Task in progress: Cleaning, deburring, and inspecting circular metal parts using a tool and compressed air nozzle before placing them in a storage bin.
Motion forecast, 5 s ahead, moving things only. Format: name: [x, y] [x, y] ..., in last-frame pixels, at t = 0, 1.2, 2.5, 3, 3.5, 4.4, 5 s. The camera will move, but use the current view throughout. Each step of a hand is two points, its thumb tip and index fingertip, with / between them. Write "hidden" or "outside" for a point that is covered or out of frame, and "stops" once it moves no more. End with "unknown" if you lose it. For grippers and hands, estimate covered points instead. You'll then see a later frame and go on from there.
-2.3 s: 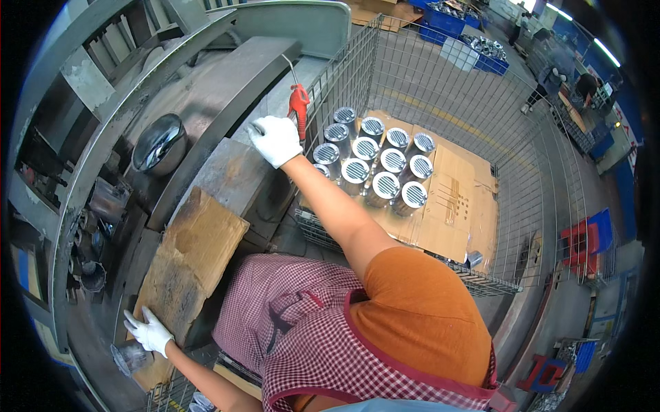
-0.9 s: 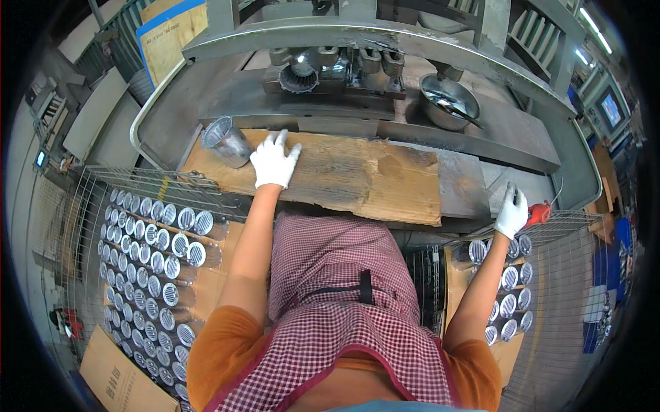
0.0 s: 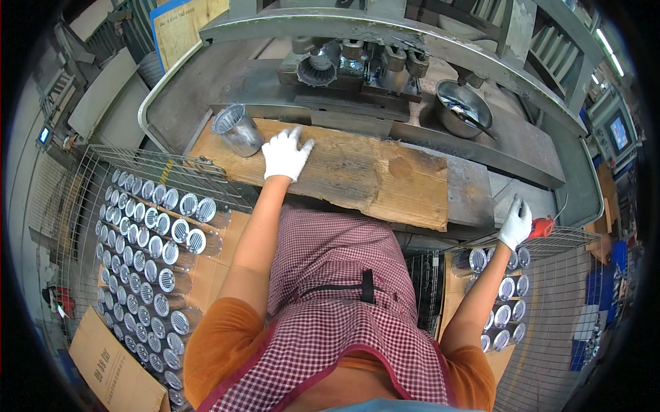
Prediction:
finned metal cylinder housing: [393, 74] [393, 74] [394, 75] [355, 156] stops
finned metal cylinder housing: [319, 67] [319, 67] [319, 67] [285, 58] [367, 64] stops
finned metal cylinder housing: [238, 131] [238, 131] [238, 131] [238, 131] [238, 131] [244, 134] [283, 60]
left hand: [311, 143]/[298, 130] [312, 145]/[303, 137] [309, 140]/[301, 134] [303, 64]/[291, 67] [365, 78]/[361, 71] [246, 112]/[237, 117] [301, 59]/[292, 61]
right hand: [517, 197]/[520, 199] [518, 197]/[520, 199] [389, 66]/[401, 67] [347, 168]/[357, 159] [363, 99]/[381, 101] [385, 102]/[395, 106] [513, 193]/[516, 200]

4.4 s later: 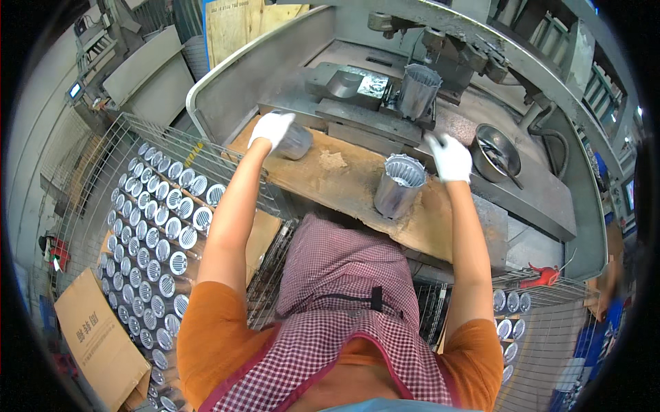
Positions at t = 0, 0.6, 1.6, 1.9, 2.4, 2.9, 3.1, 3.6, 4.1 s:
finned metal cylinder housing: [399, 186] [399, 186] [406, 182] [438, 206] [429, 206] [429, 206] [426, 206] [402, 183] [392, 187]
finned metal cylinder housing: [290, 139] [341, 75] [351, 85] stops
red compressed air gun: [544, 277] [544, 277] [551, 273] [463, 263] [441, 250] [446, 248] [439, 249] [534, 240] [549, 277]
left hand: [295, 118]/[284, 120] [355, 77]/[346, 77] [411, 201]/[396, 158] [437, 222]/[449, 197] [423, 224]/[430, 195] [422, 225]/[428, 198] [418, 223]/[423, 196] [407, 202]/[390, 166] [334, 145]/[314, 130]
right hand: [429, 137]/[437, 142] [527, 242]/[529, 248] [546, 261]/[557, 269] [448, 265]/[462, 250] [425, 259]/[439, 247] [430, 257]/[450, 254] [423, 257]/[442, 252] [521, 237]/[531, 233] [545, 265]/[563, 273]

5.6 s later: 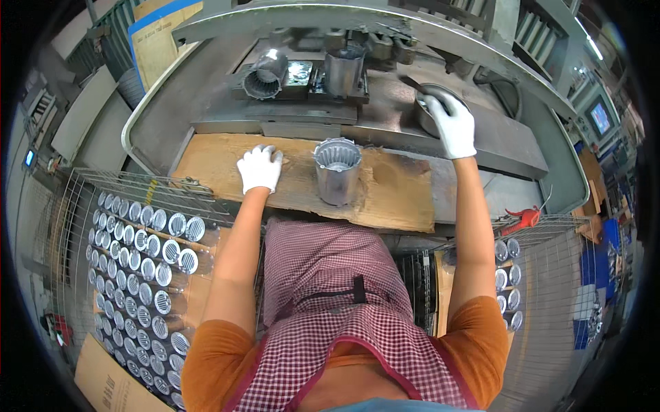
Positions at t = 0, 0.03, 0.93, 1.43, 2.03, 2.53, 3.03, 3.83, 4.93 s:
finned metal cylinder housing: [337, 171] [337, 171] [337, 171] [365, 212] [415, 279] [453, 368] [500, 348] [512, 340] [512, 340]
thin dark hand tool: [415, 84] [403, 77] [446, 116] [459, 126] stops
left hand: [278, 154]/[269, 149] [278, 154]/[269, 149] [309, 160]/[286, 128] [359, 235]/[354, 219] [383, 273]/[379, 195] [338, 174]/[328, 149] [328, 170]/[318, 150] [331, 176]/[323, 164] [212, 269]/[206, 260]
right hand: [433, 101]/[435, 96] [422, 95]/[424, 88] [457, 112]/[460, 112] [456, 188]/[475, 169] [447, 268]/[418, 250] [454, 359]/[467, 351] [502, 340]/[514, 346] [524, 294]/[541, 288] [504, 183]/[508, 185]

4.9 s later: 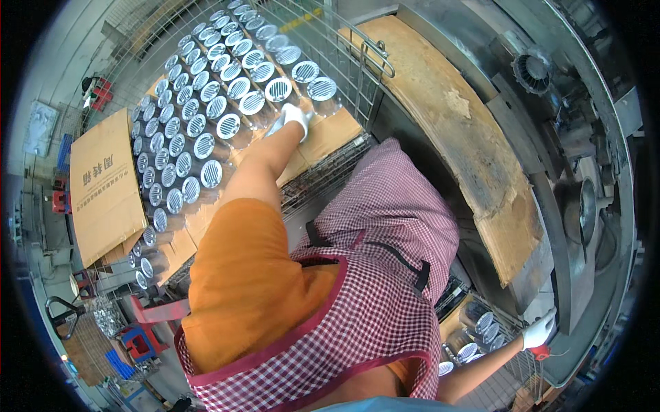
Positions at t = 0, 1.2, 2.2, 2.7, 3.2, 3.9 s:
finned metal cylinder housing: [283, 125] [439, 68] [432, 60] stops
left hand: [299, 132]/[301, 120] [435, 71]/[430, 43] [472, 107]/[475, 91] [470, 103]/[473, 79] [467, 106]/[470, 84] [464, 114]/[469, 91]
right hand: [554, 308]/[552, 311] [550, 307]/[545, 314] [552, 298]/[546, 299] [555, 301]/[545, 302] [551, 302]/[545, 306] [550, 305]/[541, 309]

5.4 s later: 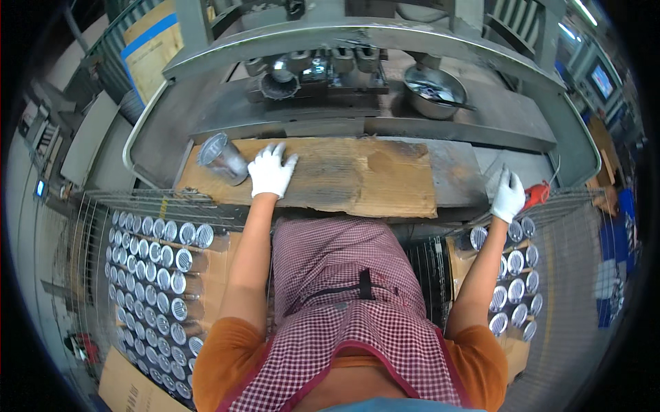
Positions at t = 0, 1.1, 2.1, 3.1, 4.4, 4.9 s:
finned metal cylinder housing: [354, 72] [354, 72] [354, 72] [363, 64] [337, 159] [337, 159]
finned metal cylinder housing: [279, 80] [279, 80] [279, 80] [279, 80] [320, 61] [322, 67]
left hand: [294, 157]/[281, 144] [306, 155]/[295, 146] [296, 153]/[283, 139] [302, 154]/[294, 146] [298, 74]/[287, 72] [237, 138]/[229, 142]
right hand: [504, 171]/[508, 174] [513, 154]/[519, 157] [509, 164]/[511, 174] [357, 55]/[367, 48] [326, 89]/[344, 85] [337, 85]/[354, 83]

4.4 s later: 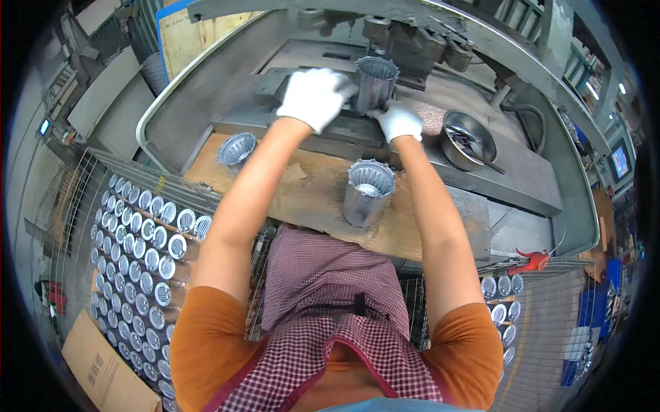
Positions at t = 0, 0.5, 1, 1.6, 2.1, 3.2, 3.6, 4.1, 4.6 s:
finned metal cylinder housing: [367, 193] [367, 193] [367, 193] [367, 193] [415, 209] [402, 211] [396, 205] [363, 188] [363, 188]
finned metal cylinder housing: [238, 154] [251, 161] [285, 80] [291, 83] stops
red compressed air gun: [534, 262] [534, 262] [534, 262] [541, 261] [453, 256] [424, 250] [416, 245] [551, 245] [541, 257]
left hand: [352, 94]/[340, 86] [267, 138]/[256, 139] [296, 81]/[286, 80] [324, 105]/[298, 94] [416, 225]/[424, 192] [401, 228]/[407, 205] [396, 224]/[396, 195] [343, 198]/[322, 161] [305, 162]/[291, 151]
right hand: [370, 112]/[387, 112] [383, 112]/[398, 114] [512, 212]/[517, 215] [540, 244]/[554, 254] [444, 261]/[449, 255] [410, 260]/[419, 254] [403, 255]/[410, 245] [541, 234]/[550, 233] [521, 224]/[527, 225]

